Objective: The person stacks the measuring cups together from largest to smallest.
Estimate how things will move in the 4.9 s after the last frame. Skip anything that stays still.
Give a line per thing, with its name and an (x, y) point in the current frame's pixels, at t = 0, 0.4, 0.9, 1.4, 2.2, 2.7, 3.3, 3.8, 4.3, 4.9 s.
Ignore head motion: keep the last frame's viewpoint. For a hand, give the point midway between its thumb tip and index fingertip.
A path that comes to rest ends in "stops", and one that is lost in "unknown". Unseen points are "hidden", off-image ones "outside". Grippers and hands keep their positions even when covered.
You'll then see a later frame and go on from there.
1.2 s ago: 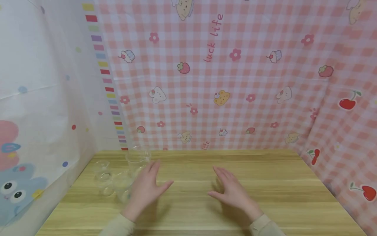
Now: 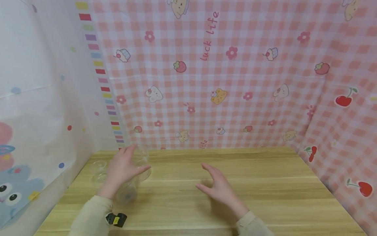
large clear measuring cup: (138, 163) (138, 163) (138, 163) (138, 163) (140, 163) (145, 164) (161, 168) (173, 175) (182, 180) (190, 178)
left hand: (145, 154) (143, 147) (142, 146) (142, 147) (144, 150) (148, 151) (161, 153) (172, 160) (180, 163) (191, 163)
right hand: (198, 171) (196, 170) (192, 170) (188, 173) (184, 174) (183, 174) (181, 171) (179, 171) (180, 171) (188, 169)

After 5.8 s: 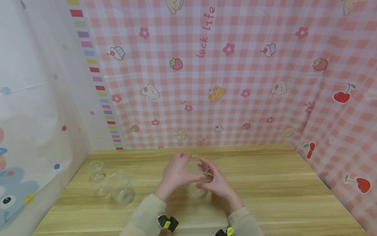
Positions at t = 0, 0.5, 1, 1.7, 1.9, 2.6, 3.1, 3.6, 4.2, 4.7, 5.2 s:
left hand: (197, 164) (199, 164) (199, 164) (194, 165) (193, 166) (186, 171) (179, 175) (169, 176) (151, 173) (142, 173) (134, 177)

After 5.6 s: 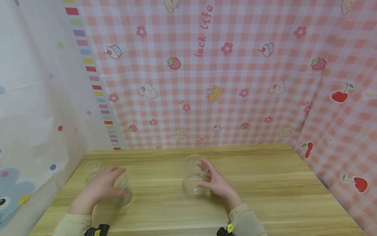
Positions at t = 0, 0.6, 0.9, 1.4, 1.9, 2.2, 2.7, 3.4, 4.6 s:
medium clear measuring cup: (120, 187) (120, 187) (120, 187) (120, 188) (122, 190) (127, 190) (136, 190) (145, 187) (159, 181)
left hand: (128, 179) (126, 179) (126, 179) (127, 179) (130, 180) (134, 180) (141, 179) (149, 174) (161, 169)

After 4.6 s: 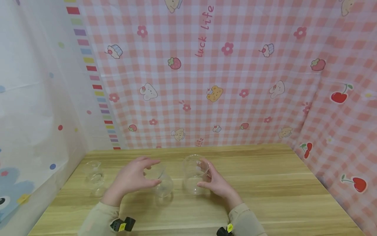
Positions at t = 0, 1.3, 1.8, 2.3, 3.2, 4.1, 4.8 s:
medium clear measuring cup: (160, 180) (161, 174) (165, 169) (168, 160) (181, 149) (191, 155) (193, 162)
left hand: (161, 169) (163, 162) (166, 157) (169, 149) (181, 139) (189, 145) (192, 150)

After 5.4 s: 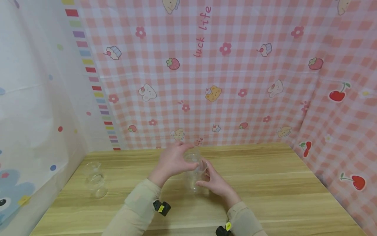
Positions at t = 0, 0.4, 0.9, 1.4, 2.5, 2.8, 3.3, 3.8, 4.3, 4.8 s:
medium clear measuring cup: (193, 167) (194, 169) (194, 172) stops
left hand: (195, 154) (197, 156) (198, 160) (199, 163) stops

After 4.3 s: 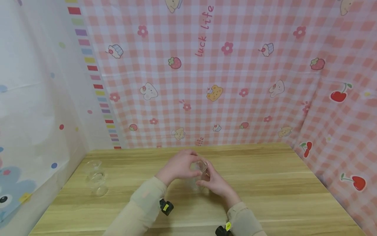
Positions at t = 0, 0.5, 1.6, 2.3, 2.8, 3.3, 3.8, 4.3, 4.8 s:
left hand: (201, 164) (201, 164) (200, 164) (201, 163) (201, 162) (200, 162) (198, 164) (193, 168) (185, 167)

